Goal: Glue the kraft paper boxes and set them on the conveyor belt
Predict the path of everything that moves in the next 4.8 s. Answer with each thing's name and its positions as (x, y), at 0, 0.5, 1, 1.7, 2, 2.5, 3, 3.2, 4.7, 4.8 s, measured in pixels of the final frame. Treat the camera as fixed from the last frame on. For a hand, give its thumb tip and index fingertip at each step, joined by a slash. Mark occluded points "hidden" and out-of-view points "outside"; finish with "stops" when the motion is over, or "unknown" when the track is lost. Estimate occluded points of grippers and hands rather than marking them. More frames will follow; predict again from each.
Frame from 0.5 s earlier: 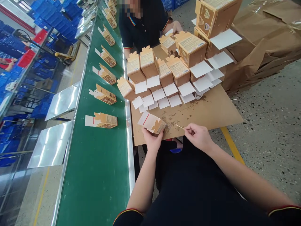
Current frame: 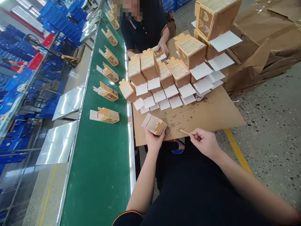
glue swab stick: (185, 132) (192, 127) (205, 99) (204, 102) (172, 128) (167, 134) (180, 133) (178, 139) (207, 106) (204, 100)
kraft paper box: (155, 124) (103, 147) (100, 95) stops
kraft paper box: (127, 90) (127, 90) (127, 90) (124, 116) (146, 123) (148, 123) (155, 125) (154, 125) (101, 123) (101, 123)
kraft paper box: hidden hidden hidden hidden hidden hidden (130, 51) (130, 51) (119, 114) (120, 121)
left hand: (165, 130)/(151, 124) (119, 143)/(102, 150) (118, 90)/(120, 94) (130, 118)/(126, 111) (152, 126)/(144, 120) (157, 127)/(146, 123) (164, 130)/(150, 128) (163, 129)/(149, 128) (128, 114)/(111, 110) (132, 121)/(110, 115)
right hand: (189, 135)/(192, 140) (195, 129)/(198, 133) (211, 103)/(211, 106) (207, 105)/(206, 108) (177, 131)/(177, 134) (171, 135)/(172, 139) (186, 137)/(187, 141) (184, 141)/(186, 146) (210, 109)/(211, 113) (210, 104)/(210, 107)

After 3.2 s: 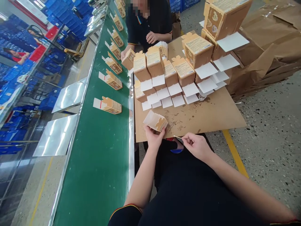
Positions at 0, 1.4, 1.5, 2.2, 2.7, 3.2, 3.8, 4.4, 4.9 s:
glue swab stick: (178, 137) (209, 106) (206, 100) (208, 98) (173, 126) (168, 136) (182, 132) (190, 129) (198, 119)
kraft paper box: (156, 122) (114, 66) stops
kraft paper box: (129, 60) (122, 109) (122, 115) (143, 128) (147, 121) (149, 123) (159, 126) (106, 135) (111, 96)
left hand: (163, 127)/(150, 125) (130, 110)/(112, 106) (133, 117)/(112, 110) (142, 124)/(141, 125) (148, 121)/(142, 116) (152, 122)/(141, 119) (165, 129)/(146, 125) (121, 127)/(103, 131) (114, 120)/(103, 118)
right hand: (184, 140)/(186, 145) (212, 110)/(213, 114) (212, 104)/(211, 107) (214, 101)/(213, 103) (177, 127)/(179, 131) (172, 136)/(174, 140) (187, 136)/(188, 140) (193, 131)/(195, 136) (202, 122)/(203, 125)

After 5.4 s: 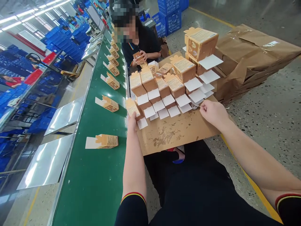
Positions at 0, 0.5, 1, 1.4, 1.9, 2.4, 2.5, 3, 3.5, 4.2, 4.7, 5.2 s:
glue swab stick: (198, 106) (197, 107) (163, 135) (167, 136) (177, 134) (186, 131) (188, 130) (195, 127) (199, 107) (180, 126) (163, 136) (173, 136)
kraft paper box: (138, 115) (139, 129) (143, 132) (146, 133) (150, 134) (103, 152) (107, 152) (112, 125) stops
kraft paper box: hidden hidden hidden hidden hidden (137, 103) (137, 103) (137, 103) (132, 111) (142, 129) (145, 131) (151, 133)
right hand: (202, 109)/(202, 111) (199, 111)/(200, 113) (165, 136)/(165, 140) (169, 140)/(170, 144) (182, 137)/(184, 141) (189, 133)/(191, 137) (191, 131)/(194, 136) (199, 128)/(201, 133) (203, 110)/(205, 112) (184, 128)/(185, 131) (165, 138)/(166, 141) (177, 138)/(179, 142)

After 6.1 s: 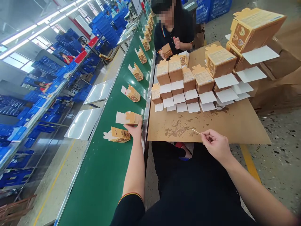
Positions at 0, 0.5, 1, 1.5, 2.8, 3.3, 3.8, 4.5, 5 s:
glue swab stick: (196, 132) (222, 135) (225, 131) (222, 107) (188, 136) (193, 141) (200, 134) (208, 134) (222, 137)
kraft paper box: (132, 118) (140, 83) stops
kraft paper box: (166, 51) (166, 51) (150, 97) (162, 122) (169, 123) (170, 123) (120, 133) (136, 99) (136, 99)
left hand: (144, 119)/(130, 120) (144, 115)/(125, 111) (150, 98)/(148, 99) (168, 127)/(161, 121) (175, 130)/(161, 124) (177, 130)/(163, 122) (129, 130)/(118, 136) (132, 129)/(117, 132) (155, 93)/(150, 93)
right hand: (199, 134)/(202, 139) (226, 137)/(227, 143) (232, 135)/(231, 140) (225, 109)/(224, 112) (192, 140)/(194, 144) (196, 143)/(198, 149) (204, 135)/(207, 141) (213, 136)/(215, 140) (225, 138)/(228, 143)

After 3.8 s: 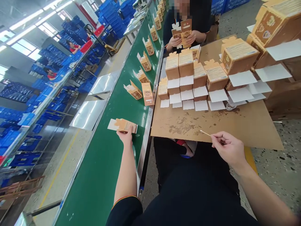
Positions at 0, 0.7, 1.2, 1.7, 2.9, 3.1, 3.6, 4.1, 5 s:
glue swab stick: (206, 133) (214, 134) (229, 138) (233, 137) (200, 131) (198, 132) (210, 134) (200, 128) (234, 141)
kraft paper box: (125, 126) (143, 93) stops
kraft paper box: (163, 89) (163, 89) (163, 89) (156, 109) (175, 119) (176, 119) (129, 120) (131, 118) (146, 80)
kraft paper box: (147, 94) (147, 94) (147, 94) (147, 94) (147, 94) (147, 94) (147, 94) (147, 94) (163, 84)
left hand: (132, 124)/(121, 129) (135, 123)/(120, 125) (160, 88)/(156, 88) (156, 112)/(152, 110) (177, 128)/(164, 122) (178, 128)/(165, 122) (135, 121)/(123, 122) (137, 122)/(126, 120) (163, 97)/(162, 82)
right hand: (210, 135)/(212, 141) (219, 137)/(220, 141) (232, 139)/(234, 145) (238, 140)/(239, 146) (204, 135)/(205, 139) (202, 136)/(204, 140) (213, 136)/(215, 140) (203, 131)/(206, 135) (240, 144)/(238, 151)

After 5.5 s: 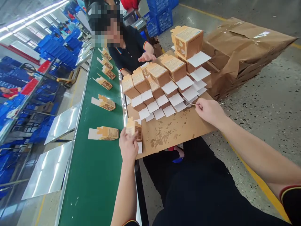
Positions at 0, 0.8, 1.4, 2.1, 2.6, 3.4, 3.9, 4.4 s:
glue swab stick: (193, 105) (192, 117) (167, 142) (180, 140) (185, 137) (189, 132) (193, 130) (205, 114)
kraft paper box: (134, 130) (133, 143) (144, 136) (155, 137) (110, 156) (95, 149) stops
kraft paper box: (130, 87) (130, 87) (130, 87) (130, 87) (130, 87) (130, 87) (130, 87) (116, 119)
left hand: (135, 141)/(139, 132) (137, 144)/(135, 137) (152, 135)/(143, 135) (163, 139)/(147, 139) (126, 146)/(110, 157) (114, 151)/(97, 163) (136, 92)/(124, 79) (126, 132)/(111, 122)
right hand: (198, 107)/(200, 109) (196, 119)/(197, 121) (170, 143)/(172, 148) (184, 143)/(187, 146) (188, 139)/(191, 142) (192, 133)/(196, 136) (199, 132)/(200, 134) (208, 116)/(212, 120)

